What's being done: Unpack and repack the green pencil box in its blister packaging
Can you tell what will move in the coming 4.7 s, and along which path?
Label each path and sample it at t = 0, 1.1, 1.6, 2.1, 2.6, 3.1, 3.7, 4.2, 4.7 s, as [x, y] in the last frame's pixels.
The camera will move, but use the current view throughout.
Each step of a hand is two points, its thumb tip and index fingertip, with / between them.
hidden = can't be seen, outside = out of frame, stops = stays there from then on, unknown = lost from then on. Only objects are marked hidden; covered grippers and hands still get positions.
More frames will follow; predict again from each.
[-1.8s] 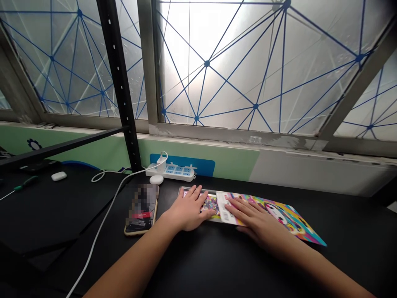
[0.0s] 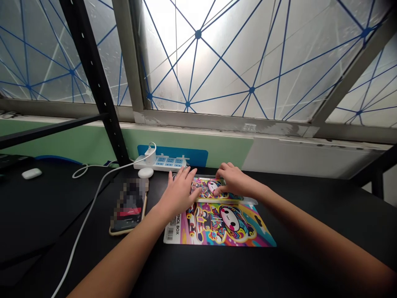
green pencil box with cartoon lids: [210, 190] [220, 232] [225, 236] [233, 234] [218, 228] [216, 227] [225, 245] [226, 240] [226, 239]
left hand: [201, 187]/[197, 171] [188, 251]/[191, 214] [188, 254]/[178, 196] [191, 240]/[190, 219] [189, 233]/[185, 202] [189, 252]/[179, 197] [184, 245]/[188, 213] [185, 243]/[185, 213] [177, 253]/[176, 216]
right hand: [213, 192]/[217, 181] [246, 261]/[240, 228] [260, 201]/[254, 206] [267, 244]/[262, 219] [241, 221]/[237, 211] [210, 216]/[209, 214] [232, 273]/[233, 256] [277, 268]/[265, 233] [275, 249]/[266, 230]

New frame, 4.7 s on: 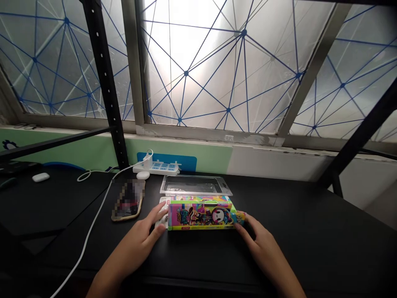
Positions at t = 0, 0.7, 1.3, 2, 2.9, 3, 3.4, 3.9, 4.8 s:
green pencil box with cartoon lids: [202, 215] [203, 200] [198, 181] [198, 186] [190, 187] [192, 187] [192, 191] [191, 192] [198, 199]
colorful printed backing card: [200, 199] [200, 199] [200, 199] [198, 214] [217, 229] [222, 218] [238, 201] [252, 202] [242, 205]
clear plastic blister tray: [195, 185] [195, 185] [195, 185] [195, 185] [188, 188] [190, 187] [188, 190] [191, 191] [197, 196]
left hand: [165, 221]/[166, 200] [175, 209]/[171, 188] [176, 186]/[177, 179] [197, 183]/[190, 174] [189, 183]/[184, 181] [190, 184]/[184, 183] [194, 187]/[188, 180] [194, 187]/[193, 179] [203, 180]/[203, 175]
right hand: [237, 221]/[235, 212] [233, 217]/[235, 201] [218, 188]/[216, 181] [198, 232]/[191, 211] [220, 207]/[223, 205] [224, 198]/[228, 199] [223, 187]/[228, 188] [228, 190]/[230, 193] [216, 188]/[217, 189]

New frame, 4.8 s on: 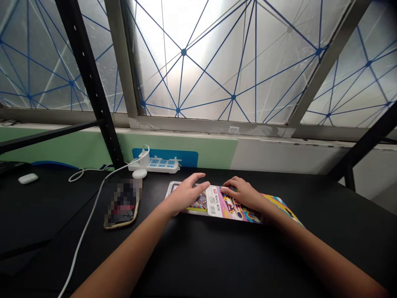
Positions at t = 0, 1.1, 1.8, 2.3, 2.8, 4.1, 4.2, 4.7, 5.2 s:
green pencil box with cartoon lids: [202, 203] hidden hidden [202, 193] [206, 198] hidden hidden hidden [201, 194]
colorful printed backing card: [251, 207] [209, 196] [210, 184] [196, 192] [204, 205] [197, 187] [196, 188] [214, 187] [267, 201]
clear plastic blister tray: [202, 205] hidden hidden [191, 176] [202, 192] hidden hidden hidden [194, 193]
left hand: [207, 181]/[206, 174] [170, 168]/[174, 166] [174, 165]/[180, 170] [187, 179]/[187, 180] [194, 203]/[192, 180] [196, 197]/[191, 176] [195, 195]/[189, 177] [200, 194]/[195, 174] [198, 196]/[191, 182]
right hand: [221, 188]/[222, 188] [202, 187]/[203, 182] unknown

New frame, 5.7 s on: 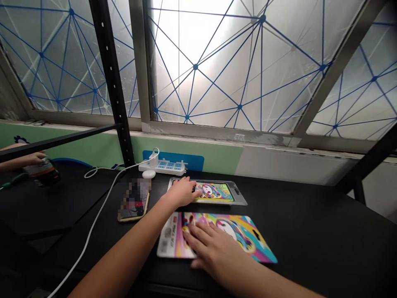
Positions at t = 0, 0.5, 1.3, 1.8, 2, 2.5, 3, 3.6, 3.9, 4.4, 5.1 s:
green pencil box with cartoon lids: [207, 191] [204, 194] [202, 193] [206, 216] [204, 227] [210, 228] [204, 221] [202, 224] [203, 224] [206, 227] [208, 227]
colorful printed backing card: [214, 237] [212, 197] stops
left hand: [201, 193]/[196, 184] [200, 193]/[198, 186] [197, 189]/[193, 176] [180, 222]/[191, 211] [181, 244]/[185, 216] [180, 241]/[170, 196] [181, 233]/[177, 212] [182, 249]/[172, 201] [181, 247]/[173, 200] [168, 233]/[172, 209] [180, 242]/[169, 199]
right hand: [192, 260]/[184, 233] [207, 203]/[206, 206] [213, 200]/[216, 185] [242, 228]/[228, 214] [237, 245]/[225, 230] [233, 206]/[231, 208] [237, 237]/[232, 218] [201, 220]/[201, 212] [203, 212]/[206, 208] [251, 283]/[235, 246] [246, 248]/[242, 217]

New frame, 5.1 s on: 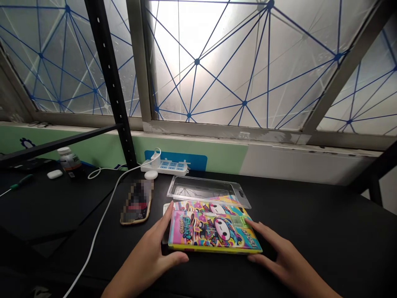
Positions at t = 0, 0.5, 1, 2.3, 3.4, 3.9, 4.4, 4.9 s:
green pencil box with cartoon lids: [212, 232] [209, 190] [210, 194] [201, 190] [202, 194] [208, 197] [205, 200] hidden
colorful printed backing card: [211, 209] [211, 209] [208, 223] [235, 250] [267, 204] [259, 207] [250, 208] [214, 196]
left hand: [184, 248]/[171, 202] [192, 192]/[183, 174] [209, 190]/[201, 178] [201, 189]/[198, 181] [204, 193]/[200, 185] [216, 195]/[212, 184] [195, 176]/[193, 171] [182, 166]/[185, 169]
right hand: [253, 254]/[248, 221] [231, 198]/[229, 186] [215, 251]/[203, 221] [230, 226]/[239, 226] [243, 191]/[245, 194] [228, 191]/[230, 191] [229, 194]/[231, 194] [191, 187]/[198, 185]

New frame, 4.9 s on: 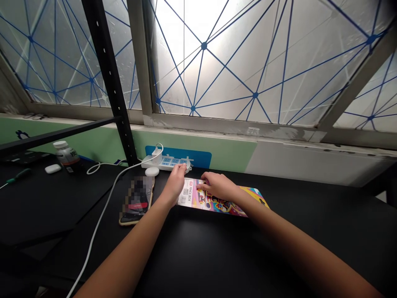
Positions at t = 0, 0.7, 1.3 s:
left hand: [184, 164]/[188, 167] [187, 168]/[191, 169] [205, 195]/[203, 195]
right hand: [194, 186]/[201, 184] [234, 190]/[235, 190] [249, 204]/[252, 204]

